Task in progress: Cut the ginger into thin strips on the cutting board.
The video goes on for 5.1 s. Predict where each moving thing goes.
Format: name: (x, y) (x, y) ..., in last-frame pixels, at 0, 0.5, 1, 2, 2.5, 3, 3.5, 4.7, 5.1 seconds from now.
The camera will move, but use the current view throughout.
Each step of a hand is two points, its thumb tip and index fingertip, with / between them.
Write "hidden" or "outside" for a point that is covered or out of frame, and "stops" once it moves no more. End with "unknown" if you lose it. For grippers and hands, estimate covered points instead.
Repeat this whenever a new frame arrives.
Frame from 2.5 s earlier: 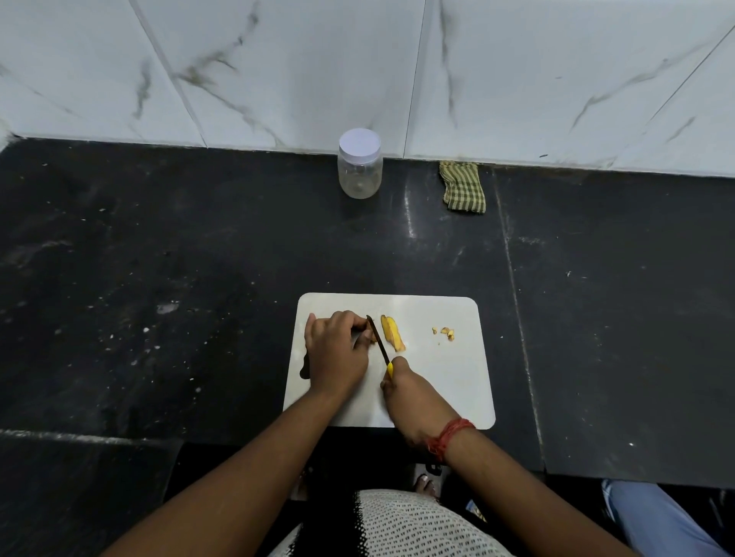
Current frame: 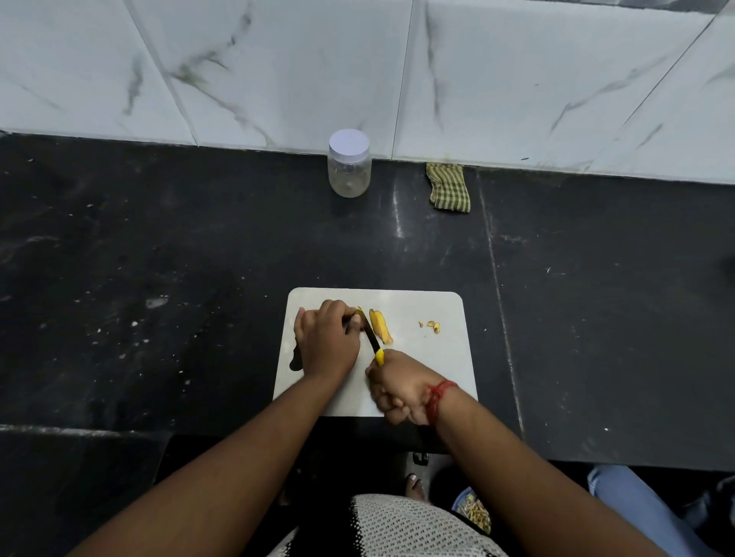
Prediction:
yellow-handled knife: (374, 343) (371, 345) (378, 358) (420, 323) (415, 324) (411, 331) (418, 331) (391, 341) (388, 339)
ginger chunk: (359, 318) (360, 318) (361, 321) hidden hidden hidden hidden (348, 308) (348, 308)
left hand: (352, 316)/(351, 318) (352, 316)/(353, 314) (351, 317)/(352, 313) (376, 331)/(377, 308) (350, 320)/(354, 306) (370, 337)/(371, 324) (376, 315)/(372, 314) (372, 343)/(370, 336) (374, 343)/(371, 337)
right hand: (387, 370)/(380, 377) (358, 394)/(383, 380) (409, 407)/(404, 430) (419, 350)/(418, 355) (415, 349)/(414, 356) (411, 358)/(413, 364) (417, 359)/(419, 367) (398, 371)/(400, 370) (403, 377)/(398, 368)

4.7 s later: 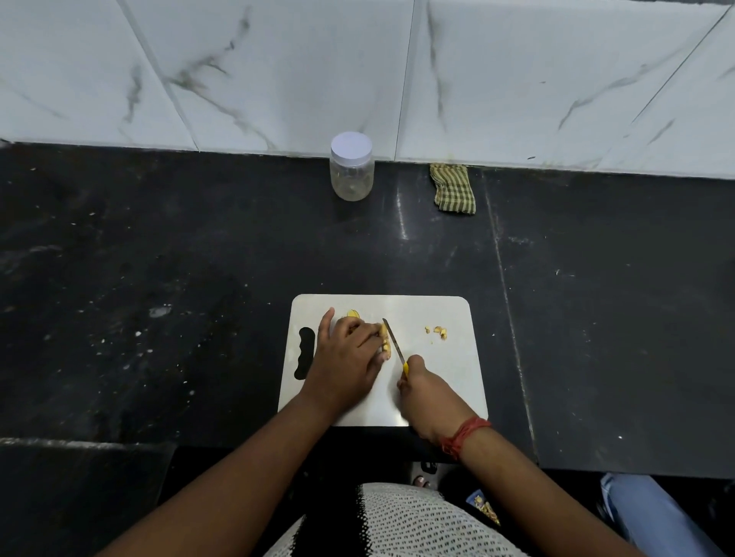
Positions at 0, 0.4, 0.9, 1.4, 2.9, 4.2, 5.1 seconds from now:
yellow-handled knife: (397, 349) (394, 347) (395, 354) (403, 377) (411, 362) (419, 364) (396, 354)
right hand: (405, 380)/(406, 379) (410, 386)/(405, 377) (399, 386)/(400, 378) (420, 421)/(414, 412) (418, 397)/(418, 397) (422, 397)/(425, 401) (403, 386)/(403, 386)

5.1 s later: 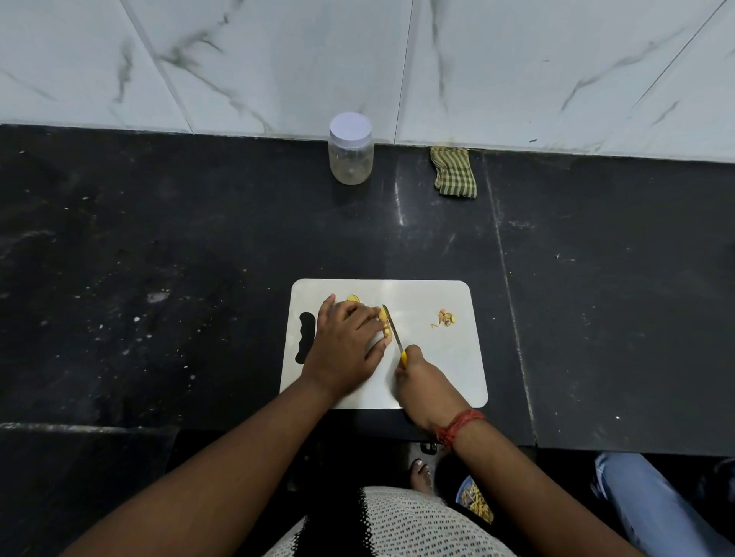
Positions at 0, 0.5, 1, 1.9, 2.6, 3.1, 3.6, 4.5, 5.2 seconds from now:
yellow-handled knife: (397, 338) (393, 336) (393, 335) (397, 351) (412, 360) (398, 337) (392, 334) (394, 343) (406, 365)
right hand: (404, 369)/(405, 369) (403, 375)/(400, 362) (404, 374)/(401, 355) (411, 397)/(405, 386) (430, 403)/(421, 392) (409, 373)/(408, 368) (403, 369)/(400, 362) (403, 380)/(400, 371) (420, 404)/(415, 398)

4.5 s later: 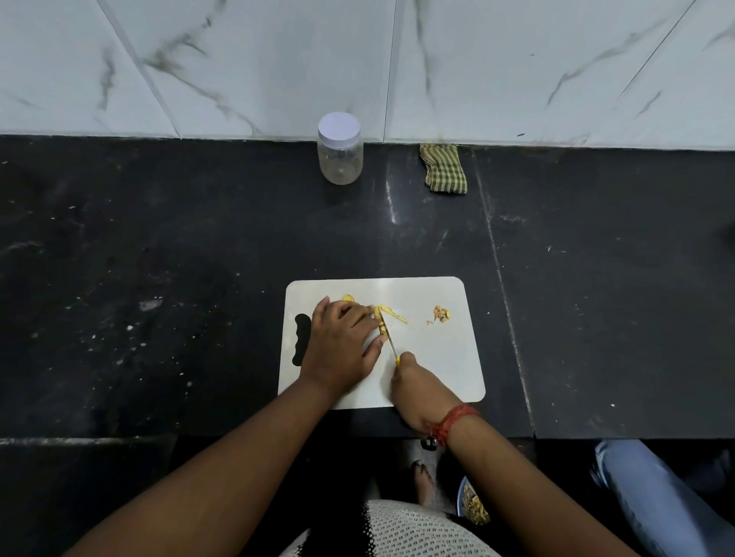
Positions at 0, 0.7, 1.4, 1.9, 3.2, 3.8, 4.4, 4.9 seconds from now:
yellow-handled knife: (390, 341) (403, 363) (396, 334) (403, 346) (392, 339) (395, 344) (395, 348) (402, 360)
right hand: (400, 378)/(397, 369) (418, 401)/(413, 395) (409, 370)/(406, 363) (409, 376)/(411, 379) (404, 375)/(401, 369) (410, 380)/(406, 374) (411, 383)/(408, 380) (422, 399)/(415, 392)

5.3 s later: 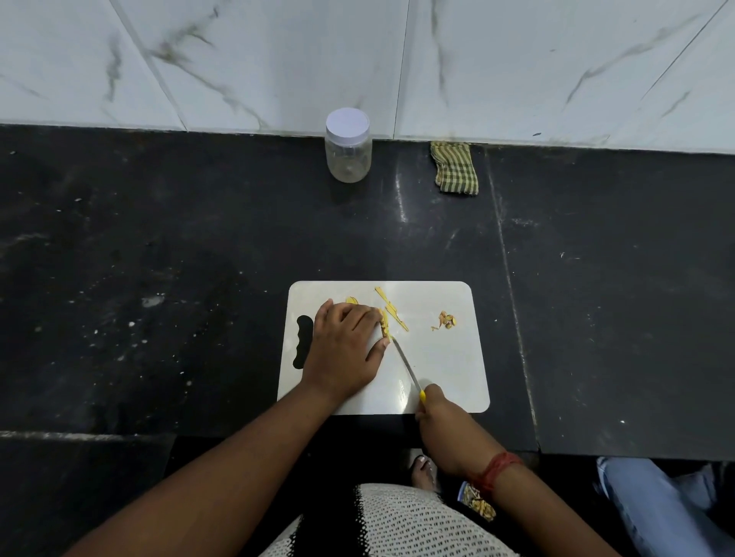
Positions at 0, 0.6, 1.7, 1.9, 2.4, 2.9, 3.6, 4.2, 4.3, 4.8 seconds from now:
yellow-handled knife: (410, 371) (412, 347) (395, 340) (395, 337) (395, 336) (394, 335) (394, 337) (395, 334) (395, 334) (400, 342)
right hand: (425, 410)/(422, 406) (421, 383)/(419, 380) (407, 370)/(406, 370) (405, 370)/(405, 368) (404, 369)/(403, 365) (404, 369)/(404, 365) (404, 371)/(403, 364) (412, 378)/(408, 376) (408, 371)/(405, 371) (411, 372)/(412, 369)

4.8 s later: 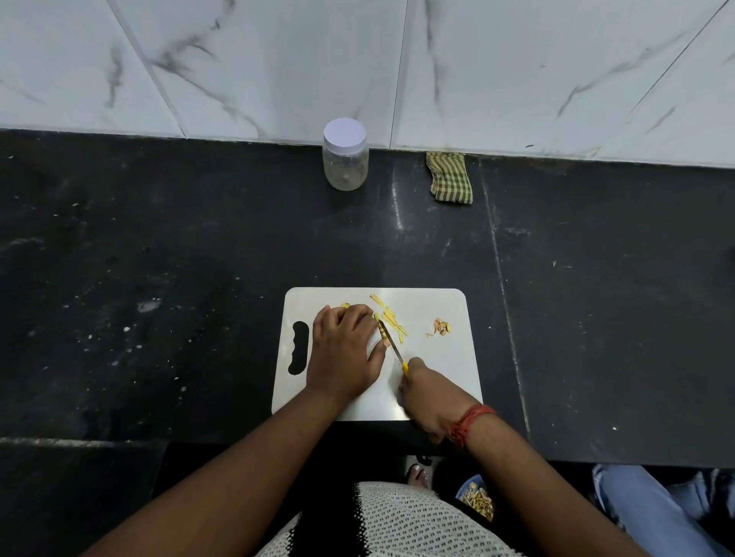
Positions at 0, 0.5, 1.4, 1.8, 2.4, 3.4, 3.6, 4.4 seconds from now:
yellow-handled knife: (395, 348) (400, 353) (401, 357) (402, 361) (412, 378) (420, 359) (420, 337) (443, 324)
bunch of thin ginger strips: (389, 317) (389, 317) (389, 317) (389, 317) (389, 317) (391, 322) (391, 321) (405, 326)
left hand: (380, 342)/(371, 329) (381, 340)/(370, 329) (380, 342)/(370, 328) (380, 342)/(370, 329) (381, 340)/(372, 329) (384, 341)/(378, 327) (384, 342)/(377, 328) (401, 328)/(400, 321)
right hand: (405, 378)/(407, 376) (419, 395)/(415, 390) (414, 388)/(415, 389) (417, 391)/(419, 393) (440, 429)/(429, 441) (431, 389)/(433, 392) (431, 366)/(430, 365) (446, 352)/(445, 353)

